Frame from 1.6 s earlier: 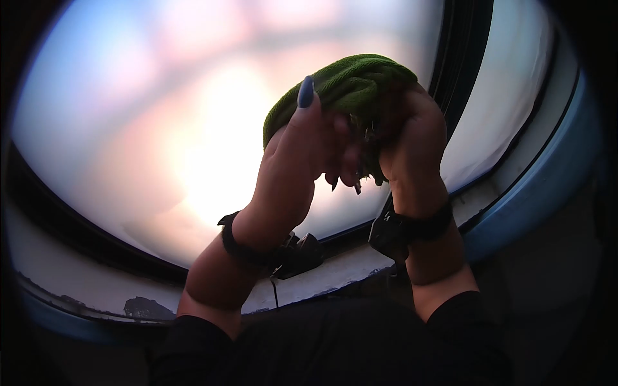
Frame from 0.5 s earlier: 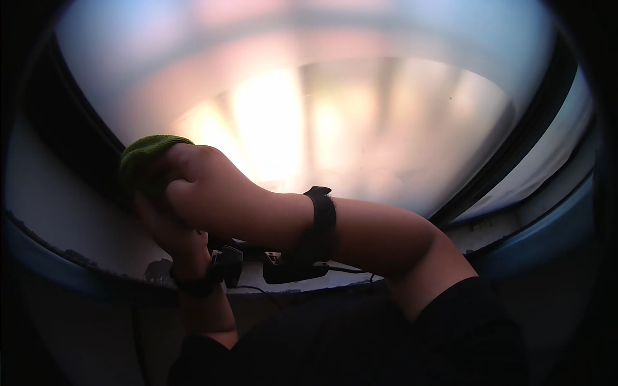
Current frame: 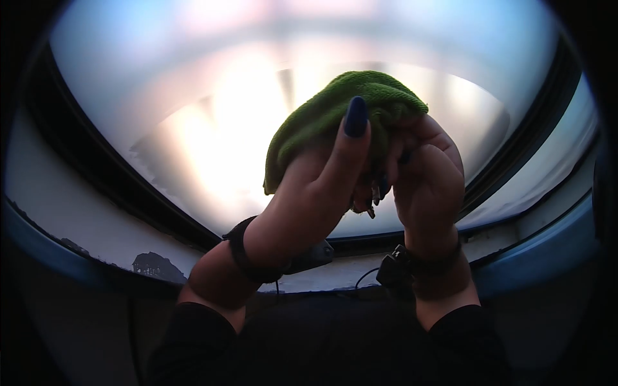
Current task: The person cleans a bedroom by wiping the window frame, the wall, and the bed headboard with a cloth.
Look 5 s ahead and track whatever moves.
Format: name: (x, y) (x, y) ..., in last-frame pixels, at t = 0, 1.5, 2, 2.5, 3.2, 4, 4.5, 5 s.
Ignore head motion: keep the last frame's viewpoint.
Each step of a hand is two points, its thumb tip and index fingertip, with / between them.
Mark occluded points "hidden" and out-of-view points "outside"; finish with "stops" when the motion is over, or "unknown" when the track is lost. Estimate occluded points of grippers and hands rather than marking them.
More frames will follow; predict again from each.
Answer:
green cleaning cloth: (340, 106) (391, 214) (348, 264) (233, 330) (134, 351) (110, 273) (96, 231) (84, 204)
left hand: (411, 108)/(414, 170) (402, 220)/(413, 210) (367, 277)/(367, 259) (248, 349)/(255, 333) (146, 363)/(147, 358) (109, 279)/(110, 280) (87, 245)/(97, 246) (77, 223)/(99, 217)
right hand: (441, 143)/(415, 107) (415, 214)/(426, 209) (364, 286)/(366, 259) (259, 347)/(266, 334) (129, 340)/(133, 341) (107, 268)/(115, 270) (92, 224)/(96, 216) (77, 211)/(82, 215)

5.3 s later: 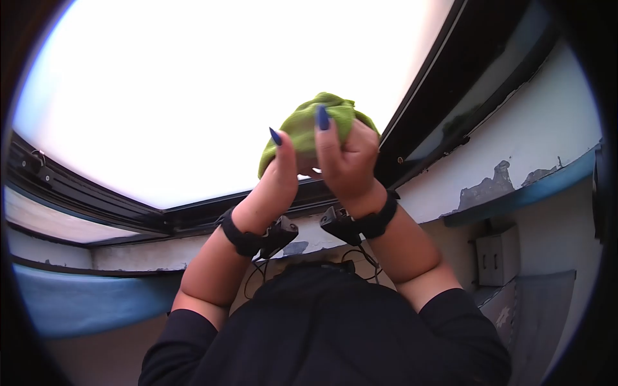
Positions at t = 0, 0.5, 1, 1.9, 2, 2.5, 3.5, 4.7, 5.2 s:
green cleaning cloth: (311, 121) (317, 129) (287, 151) (279, 176) (301, 175) (315, 175) (177, 195) (91, 143) (107, 153)
left hand: (292, 122)/(329, 138) (283, 126)/(306, 147) (278, 144)/(291, 167) (264, 166)/(277, 190) (302, 165)/(302, 193) (309, 165)/(306, 192) (168, 185)/(184, 201) (103, 187)/(140, 179) (169, 218)/(166, 192)
right hand: (344, 112)/(332, 125) (313, 126)/(313, 149) (298, 156)/(304, 170) (282, 179)/(299, 198) (315, 170)/(325, 190) (317, 170)/(324, 190) (169, 193)/(191, 210) (79, 182)/(95, 166) (110, 197)/(110, 194)

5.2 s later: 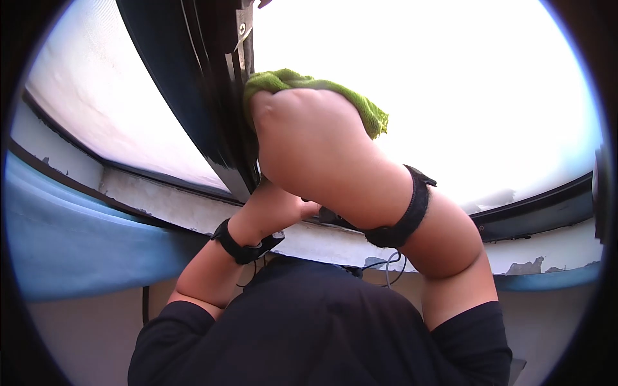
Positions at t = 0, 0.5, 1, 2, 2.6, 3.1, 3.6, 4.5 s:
green cleaning cloth: (317, 87) (305, 162) (318, 185) (300, 186) (348, 199) (300, 172) (305, 181) (412, 208)
left hand: (326, 205)/(324, 171) (292, 207)/(295, 191) (324, 218)/(323, 219) (285, 201)/(293, 205) (338, 209)/(345, 208) (287, 183)/(297, 174) (288, 197)/(296, 191) (403, 224)/(407, 215)
right hand: (278, 143)/(276, 139) (272, 186)/(275, 187) (321, 203)/(319, 202) (310, 204)/(307, 207) (365, 213)/(358, 217) (326, 199)/(320, 201) (320, 200)/(315, 204) (429, 220)/(426, 221)

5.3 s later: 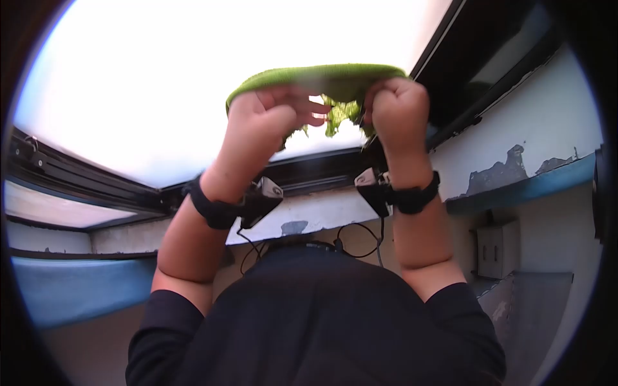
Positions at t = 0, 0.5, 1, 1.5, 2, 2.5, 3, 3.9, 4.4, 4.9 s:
green cleaning cloth: (323, 81) (246, 114) (198, 218) (198, 318) outside outside outside (117, 373) (82, 364) (90, 365)
left hand: (289, 106)/(322, 83) (184, 111)/(224, 118) (235, 264)/(226, 240) (229, 330)/(218, 317) outside outside outside (126, 379)/(127, 378) (86, 370)/(83, 358) (97, 375)/(95, 365)
right hand: (381, 85)/(364, 90) (295, 128)/(281, 129) (195, 203)/(186, 187) (215, 334)/(199, 333) outside outside outside/(159, 385) (109, 371)/(112, 370) (81, 367)/(81, 364) (94, 372)/(92, 369)

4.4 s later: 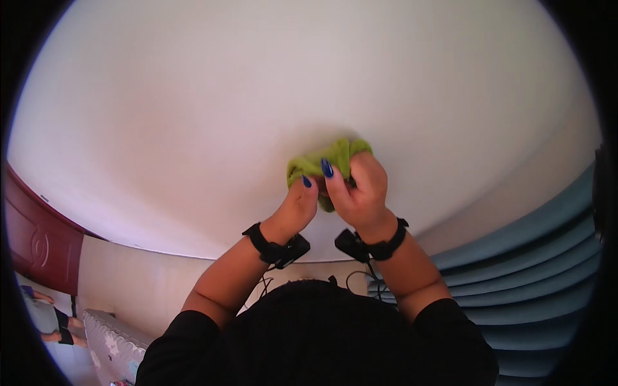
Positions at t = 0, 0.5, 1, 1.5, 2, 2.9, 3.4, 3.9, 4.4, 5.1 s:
green cleaning cloth: (328, 162) (303, 178) (254, 187) (214, 194) (192, 191) (214, 203) (223, 207) (254, 200) (320, 212) (394, 300)
left hand: (303, 171)/(336, 170) (268, 188)/(293, 180) (221, 188)/(250, 181) (200, 191)/(216, 197) (198, 183)/(210, 200) (210, 203)/(220, 212) (222, 204)/(229, 219) (245, 207)/(252, 218) (318, 208)/(322, 217) (394, 301)/(383, 299)
right hand: (325, 162)/(339, 170) (288, 197)/(299, 193) (242, 207)/(251, 203) (211, 205)/(221, 205) (202, 196)/(205, 190) (220, 207)/(221, 199) (233, 215)/(237, 211) (250, 215)/(256, 211) (321, 232)/(328, 232) (388, 313)/(385, 319)

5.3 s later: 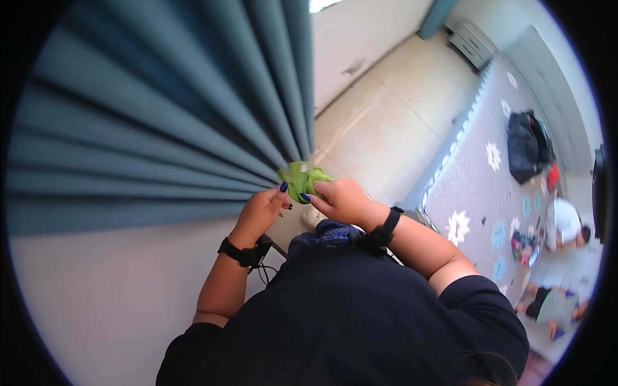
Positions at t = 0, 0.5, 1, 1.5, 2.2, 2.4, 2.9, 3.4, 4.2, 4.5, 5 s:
green cleaning cloth: (305, 181) (377, 178) (396, 104) (430, 64) (475, 53) (478, 42) (491, 37) (505, 32) (515, 24) (517, 20) (522, 25)
left hand: (284, 184)/(284, 199) (386, 164)/(366, 170) (384, 107)/(387, 96) (423, 68)/(413, 63) (473, 46)/(465, 41) (475, 36)/(468, 31) (489, 30)/(483, 26) (507, 28)/(503, 24) (512, 21)/(515, 30) (512, 18)/(515, 23) (519, 20)/(520, 24)
right hand: (309, 200)/(319, 197) (383, 180)/(386, 178) (408, 94)/(403, 91) (447, 68)/(441, 59) (482, 60)/(479, 57) (484, 48)/(481, 47) (496, 47)/(493, 44) (504, 37)/(506, 41) (518, 22)/(516, 22) (519, 18)/(518, 18) (527, 28)/(525, 29)

